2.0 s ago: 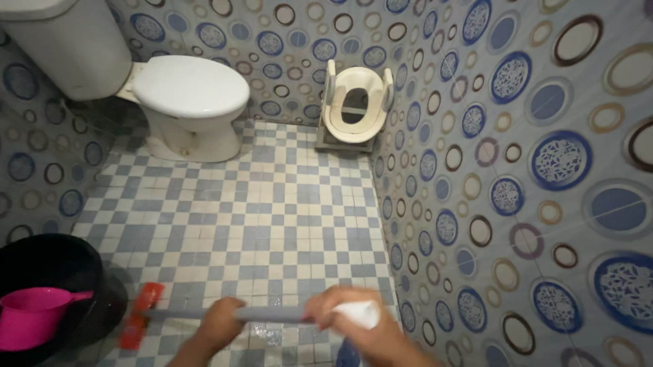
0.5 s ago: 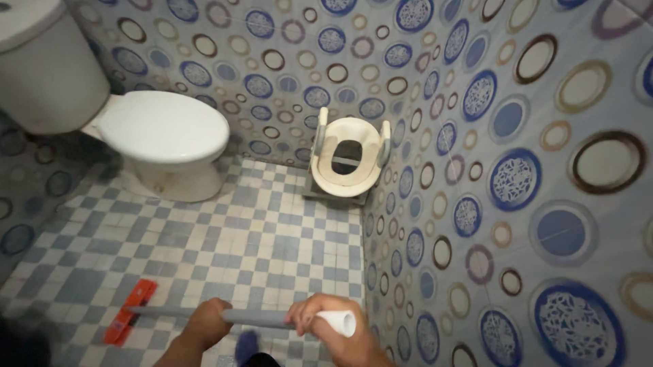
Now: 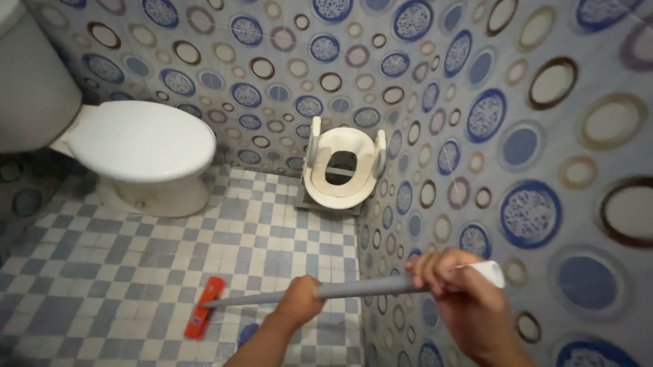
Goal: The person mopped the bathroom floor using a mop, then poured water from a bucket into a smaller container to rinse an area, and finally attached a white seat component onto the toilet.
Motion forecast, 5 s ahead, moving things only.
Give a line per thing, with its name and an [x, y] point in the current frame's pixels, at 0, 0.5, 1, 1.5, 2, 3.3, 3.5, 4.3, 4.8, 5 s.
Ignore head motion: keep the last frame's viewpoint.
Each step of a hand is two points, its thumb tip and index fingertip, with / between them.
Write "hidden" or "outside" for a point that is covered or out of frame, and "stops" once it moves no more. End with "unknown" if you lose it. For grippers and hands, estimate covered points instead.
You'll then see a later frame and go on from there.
long-handled floor brush with orange head: [321, 292] [188, 191] [138, 127] [200, 118] [236, 131] [242, 139] [247, 141] [289, 181] [284, 176] [280, 170]
white U-shaped potty seat pad: [338, 183] [338, 183] [338, 183] [338, 183] [349, 185] [351, 187] [350, 187] [344, 184] [338, 177] [333, 168]
left hand: [320, 294]/[318, 298] [194, 204]/[187, 210] [153, 127]/[151, 143] [206, 118]/[205, 122] [241, 131]/[235, 135] [248, 140]/[244, 140] [253, 142]/[250, 141] [324, 160]/[316, 150] [312, 154]/[307, 144] [309, 150]/[307, 136]
right hand: [449, 270]/[446, 283] [257, 188]/[260, 171] [321, 179]/[325, 177] [335, 169]/[335, 164] [334, 172]/[332, 163] [336, 172]/[332, 171] [332, 174]/[332, 172] [322, 170]/[323, 162] [329, 168]/[322, 161] [334, 164]/[326, 158]

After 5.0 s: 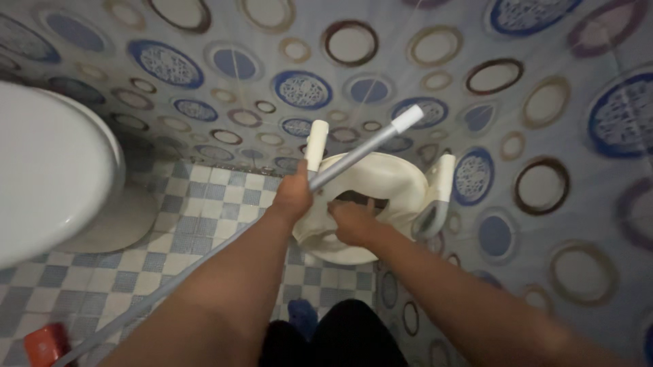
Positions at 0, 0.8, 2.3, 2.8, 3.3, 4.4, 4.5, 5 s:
long-handled floor brush with orange head: [255, 224] [200, 253] hidden hidden outside outside outside outside
white U-shaped potty seat pad: [337, 243] [308, 242] outside outside stops
left hand: [306, 190]/[304, 164] [234, 240]/[232, 220] unknown
right hand: [342, 226]/[330, 209] [323, 235]/[314, 223] outside unknown

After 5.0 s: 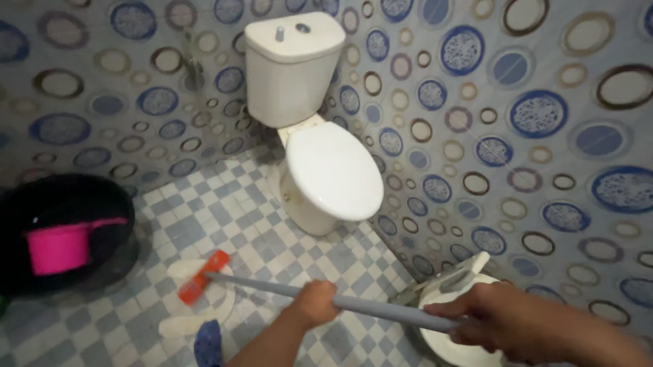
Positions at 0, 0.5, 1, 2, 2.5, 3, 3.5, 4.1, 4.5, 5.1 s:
long-handled floor brush with orange head: [326, 300] [304, 307] [309, 318] [375, 332] [322, 319] [323, 318] [365, 334] [344, 322] [303, 328] [316, 344]
left hand: [332, 305]/[327, 298] [305, 308]/[299, 306] [312, 319]/[304, 319] [368, 337]/[359, 334] [322, 318]/[315, 317] [316, 314]/[312, 317] [360, 330]/[353, 331] [341, 323]/[334, 322] [303, 327]/[298, 328] [318, 345]/[313, 342]
right hand: [446, 330]/[425, 318] [404, 337]/[399, 336] outside/[413, 366] outside outside/[412, 362] outside outside [454, 364]/outside outside outside

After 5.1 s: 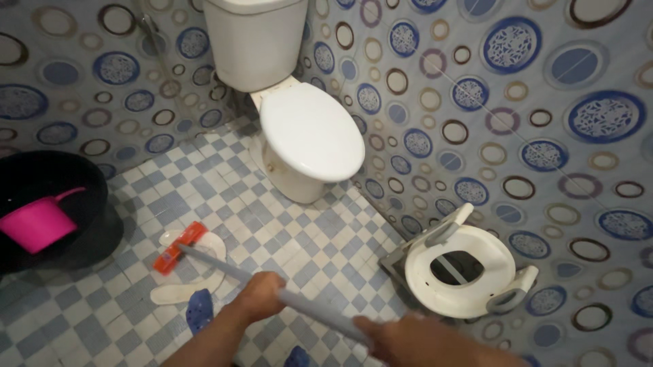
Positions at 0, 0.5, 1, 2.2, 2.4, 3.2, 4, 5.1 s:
long-handled floor brush with orange head: [281, 295] [324, 292] [310, 296] [292, 295] [334, 268] [342, 261] [332, 271] [318, 264]
left hand: [289, 300]/[284, 298] [327, 296]/[321, 297] [312, 300]/[307, 301] [300, 293]/[294, 293] [340, 269]/[331, 271] [339, 269]/[330, 266] [329, 274]/[322, 272] [317, 268]/[310, 268]
right hand: [383, 350]/[363, 324] [446, 328]/[427, 318] [424, 316]/[412, 320] [423, 315]/[394, 300] [492, 246]/[482, 244] [509, 221]/[500, 208] [495, 229]/[482, 224] [480, 216]/[457, 206]

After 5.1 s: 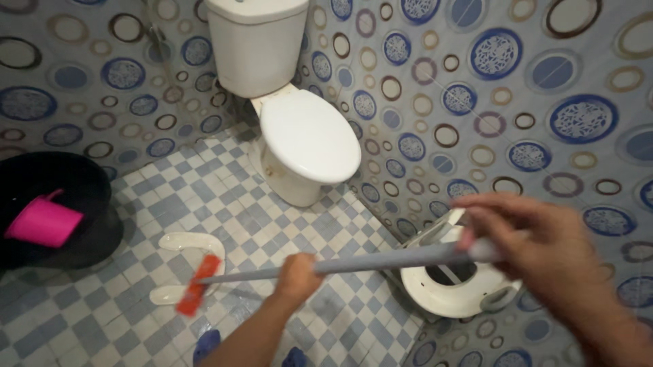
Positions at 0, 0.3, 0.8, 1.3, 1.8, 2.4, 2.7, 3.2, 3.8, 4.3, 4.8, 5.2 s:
long-handled floor brush with orange head: [321, 267] [280, 259] [303, 265] [321, 269] [319, 274] [309, 266] [251, 254] [264, 255] [238, 228] [209, 248] [157, 268] [198, 268]
left hand: [319, 272]/[312, 272] [291, 265]/[285, 265] [310, 276]/[304, 274] [319, 277]/[312, 275] [317, 282]/[310, 279] [310, 271]/[304, 268] [260, 260]/[257, 262] [276, 263]/[271, 261] [274, 245]/[268, 249] [260, 260]/[255, 264] [206, 274]/[202, 279] [240, 277]/[237, 279]
right hand: [475, 222]/[454, 212] [421, 247]/[406, 237] [449, 254]/[438, 246] [471, 260]/[457, 255] [464, 270]/[452, 267] [447, 247]/[435, 244] [365, 245]/[353, 242] [389, 227]/[377, 227] [342, 123]/[346, 127] [367, 99]/[343, 186] [227, 179]/[221, 229] [273, 197]/[263, 252]

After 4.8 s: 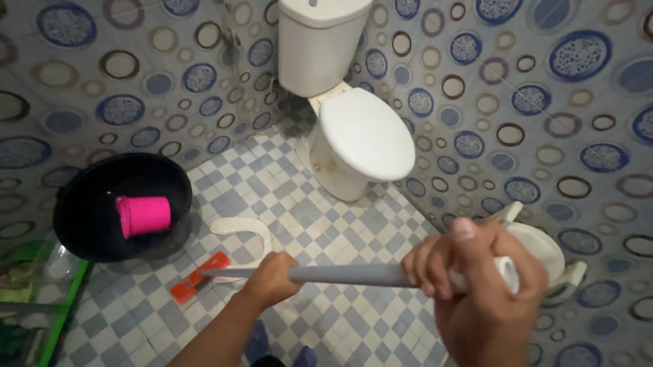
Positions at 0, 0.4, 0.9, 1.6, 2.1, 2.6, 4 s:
long-handled floor brush with orange head: [301, 274] [340, 275] [367, 270] [352, 281] [316, 307] [350, 293] [330, 222]
left hand: [303, 273]/[298, 278] [335, 277]/[330, 279] [359, 268]/[352, 272] [345, 278]/[342, 278] [316, 299]/[310, 301] [348, 284]/[341, 287] [323, 223]/[320, 226]
right hand: [476, 214]/[475, 260] [545, 236]/[541, 286] [587, 239]/[590, 289] [563, 253]/[574, 299] [519, 287]/[525, 334] [576, 256]/[577, 297] [463, 201]/[472, 242]

